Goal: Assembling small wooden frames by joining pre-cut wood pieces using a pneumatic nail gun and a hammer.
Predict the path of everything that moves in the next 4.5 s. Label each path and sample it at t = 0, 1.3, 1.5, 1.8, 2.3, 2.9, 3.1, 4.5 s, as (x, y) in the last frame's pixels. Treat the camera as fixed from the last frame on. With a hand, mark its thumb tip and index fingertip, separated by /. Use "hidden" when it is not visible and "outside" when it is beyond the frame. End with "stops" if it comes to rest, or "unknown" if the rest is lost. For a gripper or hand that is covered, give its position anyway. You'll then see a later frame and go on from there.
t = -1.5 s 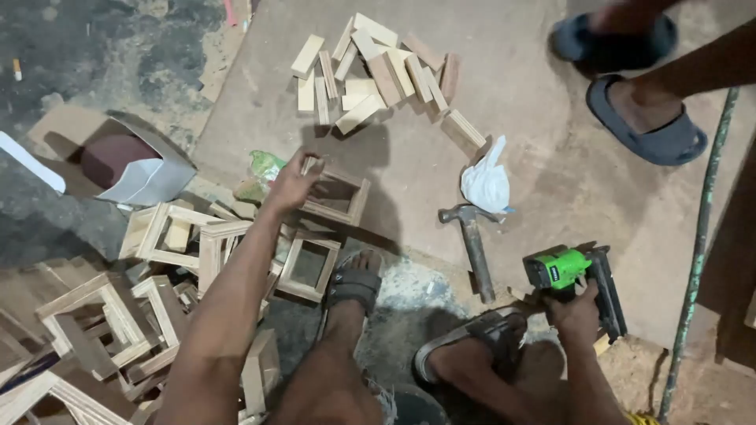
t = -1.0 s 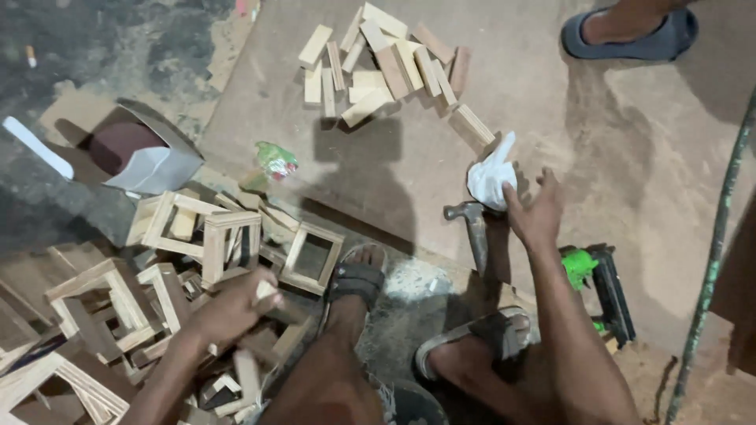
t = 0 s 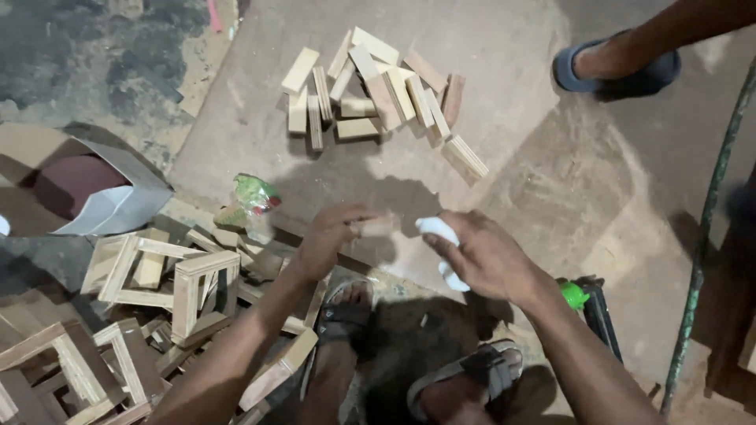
white plastic glue bag: (443, 248) (426, 259) stops
small square wooden frame: (279, 368) (279, 368) (279, 368) (279, 368) (279, 368) (261, 305) (256, 299) (256, 299)
short plywood strip: (376, 227) (339, 209) (331, 211) (344, 201) (318, 227) (318, 227) (318, 227) (345, 363)
short plywood strip with a knot: (465, 159) (456, 155) (425, 168) (436, 198) (335, 279) (344, 284) (310, 353) outside
left hand: (353, 230)/(381, 211) (341, 197)/(337, 177) (322, 191)/(318, 181) (352, 213)/(335, 170) (263, 327)/(244, 268) (235, 306)/(198, 278) (333, 378)/(322, 309) (72, 394)/(198, 359)
right hand: (421, 237)/(433, 247) (458, 174)/(465, 177) (423, 187)/(429, 198) (438, 221)/(436, 208) (366, 286)/(361, 265) (367, 298)/(370, 275) (341, 332)/(331, 320) (314, 395)/(381, 333)

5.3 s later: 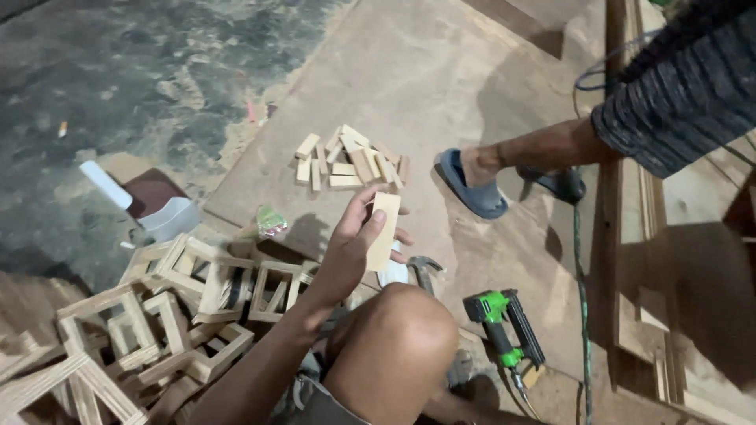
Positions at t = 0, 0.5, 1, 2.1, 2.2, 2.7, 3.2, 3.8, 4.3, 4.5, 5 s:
short plywood strip: (696, 383) outside outside (534, 323) (530, 320) (487, 277) (383, 226) (359, 232) (359, 232) (360, 231) (354, 239)
short plywood strip with a knot: (383, 231) hidden hidden (532, 307) (513, 301) (481, 263) (374, 215) (350, 226) (348, 229) (349, 228) (355, 229)
left hand: (380, 211)/(386, 186) (501, 262)/(517, 244) unknown

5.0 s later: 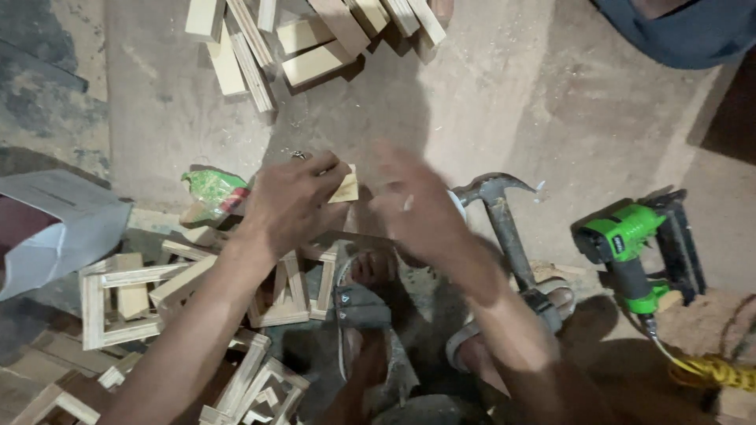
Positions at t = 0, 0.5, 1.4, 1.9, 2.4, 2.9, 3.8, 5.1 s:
green pneumatic nail gun: (635, 250) (644, 247) (531, 208) (430, 190) (423, 184) (428, 177) (411, 184) (602, 208)
white plastic glue bag: (456, 207) (456, 207) (456, 207) (456, 207) (456, 207) (456, 207) (456, 207) (415, 195)
short plywood strip: (343, 215) (338, 217) hidden hidden hidden hidden hidden (307, 151)
short plywood strip with a knot: (343, 185) (341, 201) (308, 221) hidden hidden hidden hidden (235, 208)
left hand: (353, 205)/(328, 190) (353, 208)/(339, 186) (354, 202)/(336, 196) (332, 178)/(340, 195) (326, 180)/(340, 199) (329, 181)/(342, 188) (330, 196)/(343, 196) (232, 178)/(234, 143)
right hand: (385, 202)/(384, 152) (601, 244)/(627, 220) (516, 292)/(524, 216) (420, 263)/(429, 240) (413, 259)/(426, 236) (424, 250)/(435, 231) (417, 248)/(436, 225) (394, 221)/(419, 178)

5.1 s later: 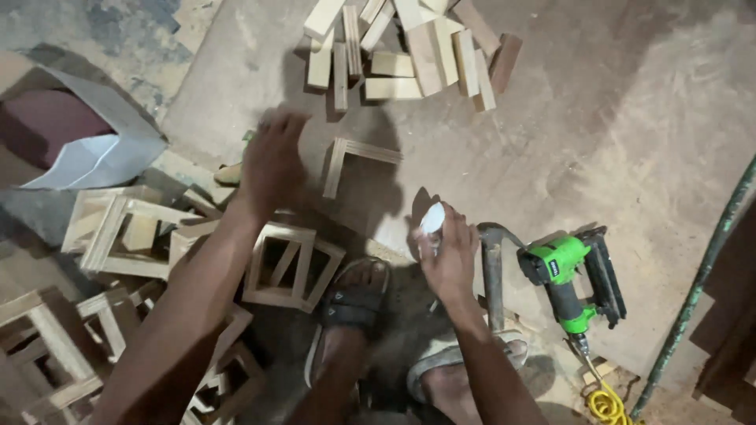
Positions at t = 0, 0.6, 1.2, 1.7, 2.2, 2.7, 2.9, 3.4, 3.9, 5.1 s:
white plastic glue bag: (432, 221) (430, 256) (425, 264) (453, 258) (462, 251) stops
short plywood strip with a knot: (334, 169) (334, 169) (334, 169) (334, 169) (334, 169) (358, 134) (367, 174) (386, 189) (400, 186) (397, 178)
short plywood strip with brown face: (340, 77) (324, 133) (393, 247) (385, 221) (420, 219) (436, 220) (398, 204) (384, 203) (391, 196) (388, 191)
left hand: (292, 154)/(304, 126) (348, 153)/(332, 145) (380, 258)/(383, 230) (376, 237)/(375, 210) (401, 268)/(406, 219) (359, 193)/(360, 182) (382, 200)/(379, 160) (383, 216)/(386, 178) (391, 214)/(397, 176) (385, 202)/(391, 169)
right hand: (415, 235)/(447, 206) (434, 235)/(430, 227) (427, 277)/(440, 282) (448, 233)/(454, 243) (406, 230)/(411, 212) (447, 230)/(427, 198) (395, 214)/(397, 188) (382, 205)/(382, 177) (391, 199)/(395, 172) (394, 200)/(400, 174)

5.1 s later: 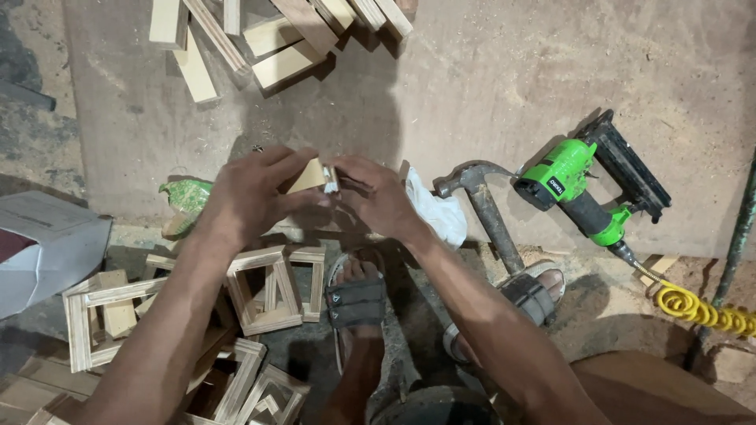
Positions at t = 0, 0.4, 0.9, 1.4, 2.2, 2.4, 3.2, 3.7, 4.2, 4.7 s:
green pneumatic nail gun: (588, 183) (588, 183) (588, 183) (588, 183) (588, 183) (588, 183) (588, 183) (588, 183) (584, 179) (472, 214)
short plywood strip with a knot: (306, 177) (304, 183) (266, 173) (312, 202) (314, 201) (316, 201) (316, 205) (317, 206) (311, 217) (310, 220)
short plywood strip with brown face: (331, 179) (329, 189) (329, 203) (329, 199) (329, 200) (331, 199) (329, 203) (334, 208) hidden hidden
left hand: (322, 198)/(316, 159) (322, 210)/(312, 159) (303, 205)/(267, 176) (315, 225)/(314, 187) (325, 220)/(321, 182) (320, 221)/(321, 183) (319, 221)/(323, 182) (321, 220)/(323, 185) (326, 227)/(316, 202) (333, 224)/(312, 210)
right hand: (333, 191)/(326, 160) (333, 195)/(317, 169) (336, 211)/(317, 186) (328, 200)/(316, 176) (328, 196)/(315, 172) (327, 198)/(312, 174) (328, 203)/(318, 177) (348, 202)/(349, 161) (562, 225)/(608, 171) (467, 284)/(470, 236)

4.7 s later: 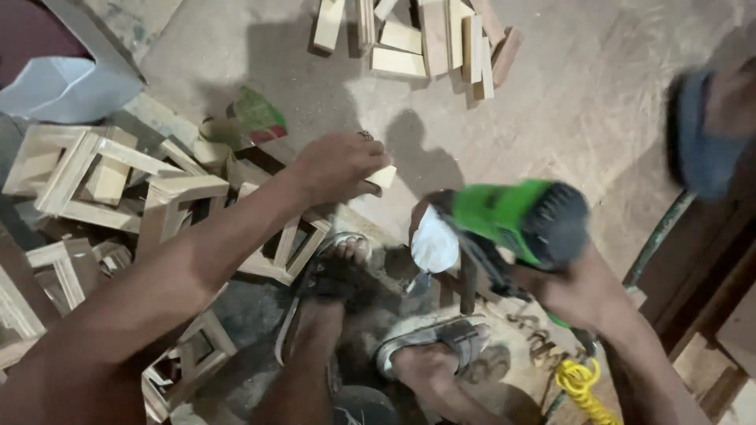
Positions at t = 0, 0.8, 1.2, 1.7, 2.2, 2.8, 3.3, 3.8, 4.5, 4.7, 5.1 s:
green pneumatic nail gun: (514, 230) (442, 195) (443, 189) (434, 185) (552, 238) (529, 266) (543, 260) stops
white plastic glue bag: (433, 242) (433, 242) (433, 242) (433, 242) (433, 242) (433, 242) (422, 233) (426, 240) (434, 229) (414, 248) (422, 233)
short plywood strip: hidden hidden hidden hidden hidden (342, 182) (353, 189) (376, 238) (380, 226) (382, 218) (376, 215)
short plywood strip with a knot: (380, 178) (377, 181) (382, 182) (382, 182) (378, 177) (336, 128) hidden hidden (368, 185) (364, 186) (365, 177)
short plywood strip with brown face: hidden hidden hidden hidden hidden (369, 138) (377, 147) (407, 193) (399, 168) (403, 161) (394, 150)
left hand: (378, 195)/(369, 175) (381, 190)/(367, 172) (376, 173)/(381, 172) (378, 185)/(380, 172) (381, 182)/(385, 175) (358, 139)/(345, 104) (337, 198)/(373, 143) (360, 257)/(406, 181) (376, 251)/(400, 163) (377, 245)/(396, 156) (372, 232)/(392, 141)
right hand: (505, 274)/(508, 245) (444, 237)/(446, 212) (458, 228)/(454, 197) (450, 222)/(438, 198) (534, 263)/(551, 240) (499, 295)/(549, 265) (424, 208)/(451, 201) (429, 229)/(431, 234) (433, 242)/(442, 257) (416, 255)/(428, 267) (432, 248)/(437, 260)

